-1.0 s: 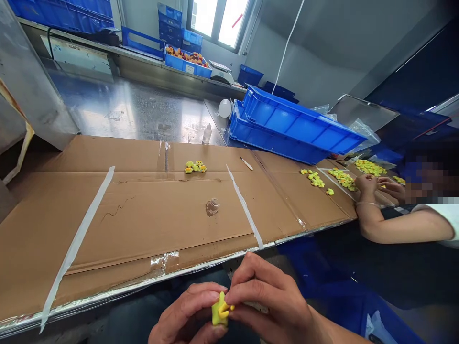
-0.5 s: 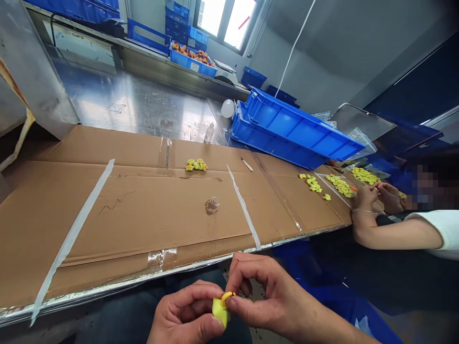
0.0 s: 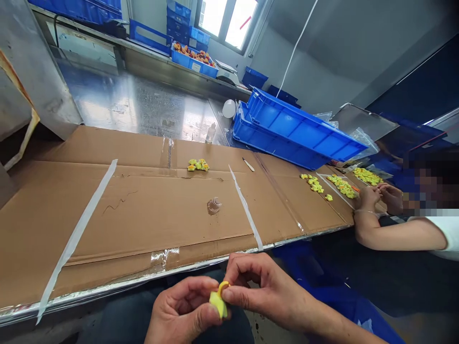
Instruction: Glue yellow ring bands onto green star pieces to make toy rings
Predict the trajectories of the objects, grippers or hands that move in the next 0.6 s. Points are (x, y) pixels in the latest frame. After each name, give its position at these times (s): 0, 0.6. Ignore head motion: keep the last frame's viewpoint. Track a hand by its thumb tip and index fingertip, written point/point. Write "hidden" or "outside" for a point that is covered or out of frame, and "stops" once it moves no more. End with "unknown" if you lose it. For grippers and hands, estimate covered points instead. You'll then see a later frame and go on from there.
yellow ring band: (223, 287) (214, 271)
right hand: (219, 300)/(227, 299) (219, 274)/(220, 266)

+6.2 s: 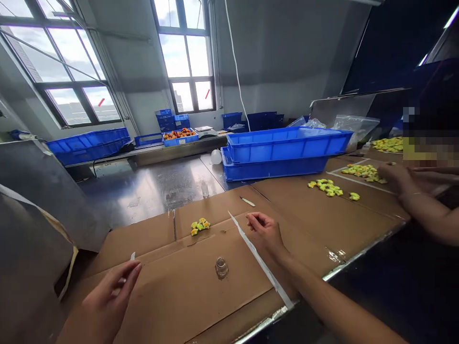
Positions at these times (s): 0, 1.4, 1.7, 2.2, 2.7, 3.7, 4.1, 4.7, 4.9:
small clear glue bottle: (204, 189) (207, 180) (207, 203) (221, 268) (238, 274) (243, 258) (242, 257) (247, 256) (246, 256)
right hand: (248, 212)/(247, 219) (250, 193)/(246, 199) (248, 195)/(246, 201) (247, 199)/(246, 204) (246, 199)/(245, 204) (249, 198)/(248, 203) stops

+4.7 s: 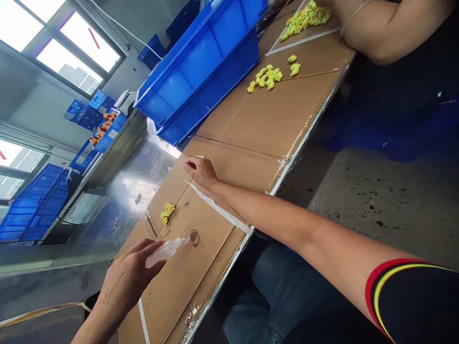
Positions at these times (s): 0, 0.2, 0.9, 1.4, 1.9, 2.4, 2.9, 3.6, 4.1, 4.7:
small clear glue bottle: (164, 252) (164, 252) (164, 252) (162, 253) (164, 256) (164, 255) (165, 256) (171, 257) (161, 258) (141, 183)
left hand: (160, 255)/(165, 245) (160, 256)/(164, 246) (162, 254)/(166, 245) (162, 255)/(164, 244) (163, 259)/(165, 247) (162, 258)/(166, 247) (167, 261)/(168, 248) (172, 263)/(173, 249) (162, 265)/(162, 250) (142, 180)/(144, 178)

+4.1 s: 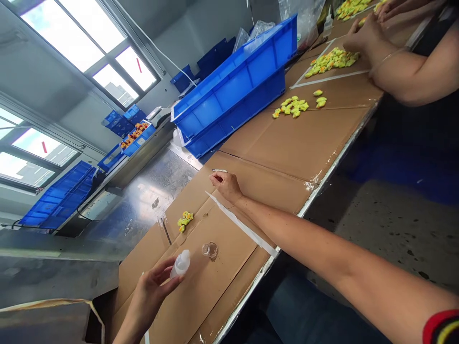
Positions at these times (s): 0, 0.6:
small clear glue bottle: (180, 266) (166, 188)
left hand: (182, 273)/(181, 257) (167, 185)/(169, 184)

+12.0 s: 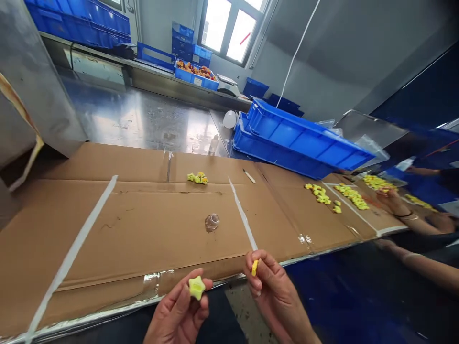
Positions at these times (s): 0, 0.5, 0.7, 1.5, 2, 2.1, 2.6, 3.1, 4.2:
yellow ring band: (255, 268) (243, 266) (242, 264) (236, 269) (239, 257) (238, 252) (221, 217) (213, 217) (213, 218)
right hand: (259, 260)/(255, 260) (250, 260)/(245, 260) (248, 257)/(244, 257) (238, 269)/(236, 262) (240, 254)/(238, 250) (239, 250)/(238, 244) (223, 215)/(221, 216) (216, 214)/(214, 218) (216, 215)/(213, 219)

